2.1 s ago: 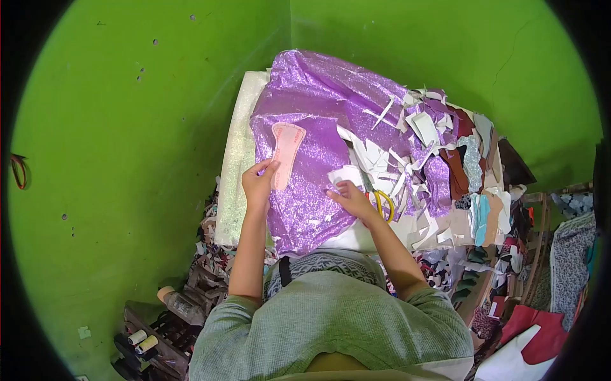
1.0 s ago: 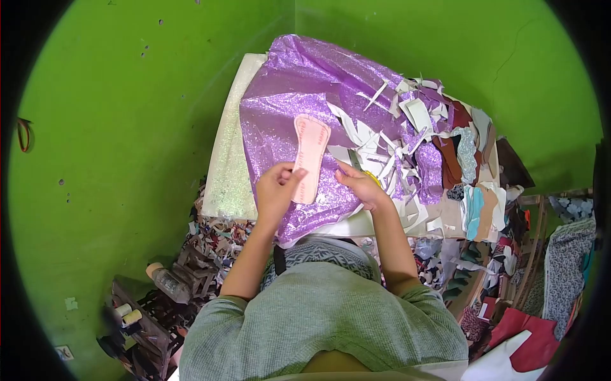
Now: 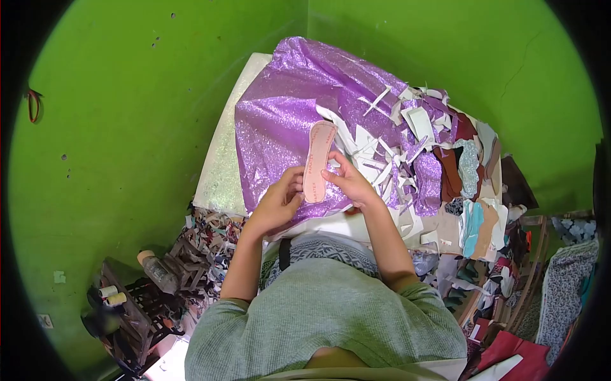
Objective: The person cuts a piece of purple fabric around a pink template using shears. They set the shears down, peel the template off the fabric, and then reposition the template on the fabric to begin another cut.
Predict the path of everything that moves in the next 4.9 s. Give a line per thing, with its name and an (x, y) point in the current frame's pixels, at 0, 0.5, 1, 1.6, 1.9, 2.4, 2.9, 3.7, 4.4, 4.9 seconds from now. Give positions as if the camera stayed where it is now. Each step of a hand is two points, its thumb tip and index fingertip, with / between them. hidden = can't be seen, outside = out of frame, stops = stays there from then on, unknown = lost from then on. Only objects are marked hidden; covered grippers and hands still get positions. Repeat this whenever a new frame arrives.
pink insole-shaped template: (318, 160) (326, 158) (326, 160) (327, 161) (316, 162) (297, 164) (294, 161) (298, 169) (296, 171) (291, 174)
left hand: (303, 198)/(309, 172) (303, 195)/(312, 169) (290, 190)/(292, 165) (290, 177)/(286, 161) (306, 171)/(304, 165) (296, 175)/(291, 175) (297, 172)/(291, 173) (306, 186)/(298, 183) (304, 190)/(281, 166) (298, 193)/(272, 166)
right hand: (321, 173)/(320, 156) (324, 167)/(317, 157) (324, 171)/(317, 160) (326, 172)/(320, 160) (319, 176)/(316, 166) (314, 181)/(310, 163) (332, 202)/(326, 147) (331, 197)/(334, 145) (306, 175)/(299, 170) (300, 186)/(285, 150)

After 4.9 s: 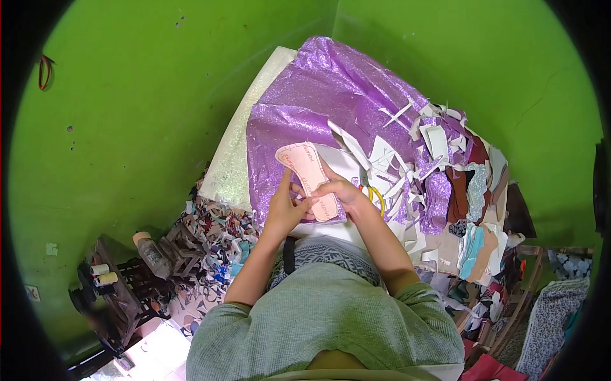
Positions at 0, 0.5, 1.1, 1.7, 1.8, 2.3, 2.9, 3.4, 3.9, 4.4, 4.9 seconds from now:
pink insole-shaped template: (309, 179) (308, 185) (297, 181) (292, 179) (293, 178) (280, 166) (281, 162) (294, 152) (296, 152) (292, 138) (290, 139)
purple glitter fabric sheet: (332, 124) (331, 126) (331, 125) (331, 124) (329, 125) (320, 120) (322, 122) (322, 117) (321, 116) stops
left hand: (313, 200)/(290, 168) (299, 180)/(302, 182) (290, 177)/(289, 168) (286, 175)/(284, 168) (288, 174)/(286, 166) (275, 160)/(276, 151) (280, 156)/(280, 148) (289, 148)/(290, 142) (289, 145)/(281, 143) (289, 178)/(292, 189) (277, 157)/(289, 155)
right hand: (318, 193)/(306, 153) (319, 199)/(299, 167) (318, 184)/(310, 172) (316, 164)/(329, 149) (314, 161)/(325, 147) (313, 166)/(306, 147) (301, 175)/(307, 145) (308, 180)/(309, 140) (300, 170)/(311, 138) (297, 157)/(313, 122) (293, 160)/(312, 125)

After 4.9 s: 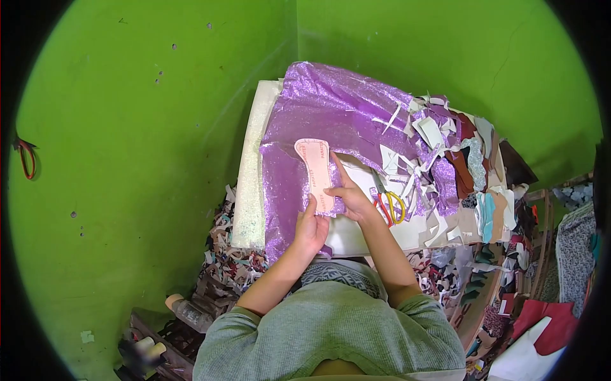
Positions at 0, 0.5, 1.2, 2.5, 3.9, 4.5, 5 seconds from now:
pink insole-shaped template: (317, 174) (317, 186) (310, 184) (309, 186) (302, 189) (306, 186) (314, 192)
shears with red and yellow handles: (386, 201) (386, 201) (386, 201) (386, 201) (386, 201) (384, 196) (398, 195)
left hand: (311, 194)/(318, 188) (310, 206)/(311, 199) (298, 207)/(300, 202) (299, 207)/(302, 199) (298, 205)/(297, 199) (302, 203)/(303, 198) (309, 210)/(306, 203)
right hand: (327, 192)/(332, 155) (322, 151)/(334, 143) (316, 157)/(314, 159) (318, 159)/(320, 158) (334, 169)/(333, 165) (380, 199)/(386, 195) (329, 164)/(312, 171)

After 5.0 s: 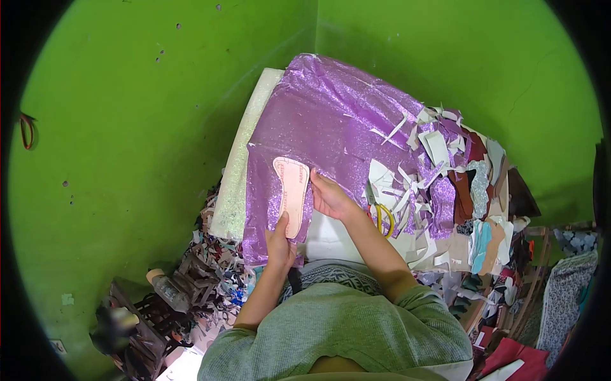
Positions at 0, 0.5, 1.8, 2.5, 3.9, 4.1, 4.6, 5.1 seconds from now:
pink insole-shaped template: (293, 195) (307, 184) (312, 185) (304, 188) (307, 194) (309, 194) (305, 194) (303, 195)
left hand: (285, 214)/(284, 205) (303, 208)/(293, 196) (313, 223)/(313, 212) (305, 211)/(300, 203) (305, 221)/(296, 215) (306, 214)/(298, 204) (304, 214)/(298, 206) (300, 215)/(299, 209)
right hand: (313, 168)/(296, 172) (323, 153)/(306, 160) (323, 156)/(323, 152) (313, 164)/(308, 162) (315, 168)/(316, 164) (315, 167)/(317, 162) (361, 195)/(367, 189) (369, 224)/(384, 211)

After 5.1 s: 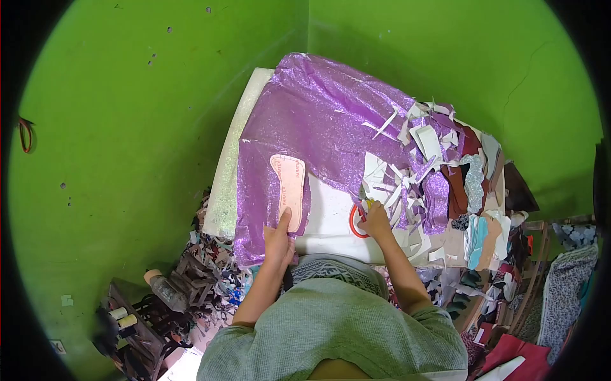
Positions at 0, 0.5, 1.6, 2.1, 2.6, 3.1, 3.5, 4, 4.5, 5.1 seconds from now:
pink insole-shaped template: (290, 190) (288, 192) (283, 193) (283, 193) (283, 193) (282, 193) (282, 192) (281, 200) (272, 201) (273, 201)
purple glitter fabric sheet: (317, 138) (316, 142) (307, 141) (306, 139) (305, 138) (305, 138) (306, 138) (304, 140) (300, 143) (298, 141)
shears with red and yellow handles: (364, 210) (370, 209) (333, 193) (333, 180) (330, 184) (323, 185) (323, 184) (327, 185) (313, 178) (301, 173)
right hand: (360, 220)/(375, 207) (372, 220)/(380, 208) (352, 181)/(331, 213) (344, 171)/(331, 200) (338, 174)/(333, 203) (338, 174)/(324, 205) (332, 177)/(329, 203) (331, 182)/(333, 200) (321, 186)/(329, 195) (308, 177)/(322, 188)

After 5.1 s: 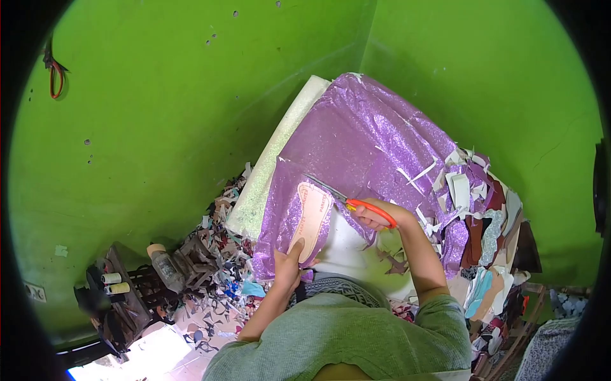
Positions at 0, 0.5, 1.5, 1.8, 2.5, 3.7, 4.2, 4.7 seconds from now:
pink insole-shaped template: (311, 219) (315, 223) (320, 209) (325, 208) (354, 202) (381, 213) (397, 201) (396, 198)
purple glitter fabric sheet: (349, 168) (349, 169) (355, 167) (356, 171) (364, 183) (383, 186) (380, 185) (376, 183)
shears with red and yellow handles: (353, 205) (353, 196) (377, 211) (384, 220) (406, 267) stops
left hand: (301, 239)/(302, 235) (305, 243)/(302, 237) (315, 228)/(316, 225) (321, 228)/(322, 224) (351, 241)/(359, 237) (377, 182)/(375, 181) (392, 175)/(393, 172) (391, 168)/(395, 162)
right hand: (353, 206)/(362, 219) (354, 189)/(363, 208) (368, 223)/(378, 208) (377, 231)/(390, 215) (358, 199)/(356, 186) (386, 211)/(391, 189) (398, 200)/(410, 180) (403, 229)/(418, 222)

